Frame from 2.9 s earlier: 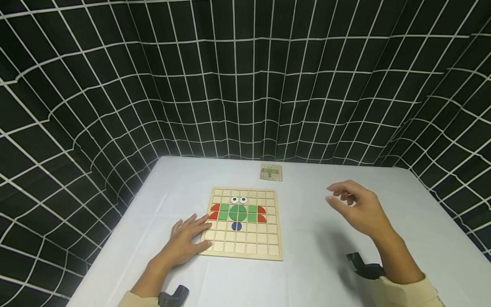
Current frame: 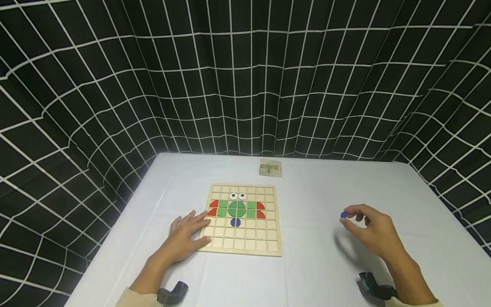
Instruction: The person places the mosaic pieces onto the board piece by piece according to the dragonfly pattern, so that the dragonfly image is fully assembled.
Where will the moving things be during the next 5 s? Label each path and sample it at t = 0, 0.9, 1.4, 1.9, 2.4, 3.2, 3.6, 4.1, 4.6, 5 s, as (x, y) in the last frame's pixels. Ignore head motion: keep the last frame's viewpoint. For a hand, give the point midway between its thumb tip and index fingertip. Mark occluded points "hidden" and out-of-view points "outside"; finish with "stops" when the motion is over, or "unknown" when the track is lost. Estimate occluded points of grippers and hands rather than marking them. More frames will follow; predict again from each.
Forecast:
blue semicircle mosaic piece: (344, 215) (267, 216) (237, 222) (232, 228) (232, 232) stops
right hand: (348, 217) (271, 219) (241, 226) (236, 231) (235, 233) (236, 233) (268, 207) (341, 190) (380, 197) (382, 214)

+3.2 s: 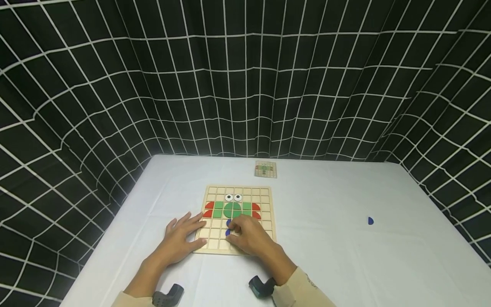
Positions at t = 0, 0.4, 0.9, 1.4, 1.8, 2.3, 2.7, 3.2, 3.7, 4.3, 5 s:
blue semicircle mosaic piece: (371, 221) (371, 221) (371, 221) (371, 221) (371, 221) (369, 218) (371, 219) (361, 210) (323, 204) (269, 208) (235, 225)
right hand: (232, 234) (263, 207) (334, 190) (373, 196) (375, 213) (373, 219) (374, 221) (364, 213) (326, 207) (269, 211) (237, 228)

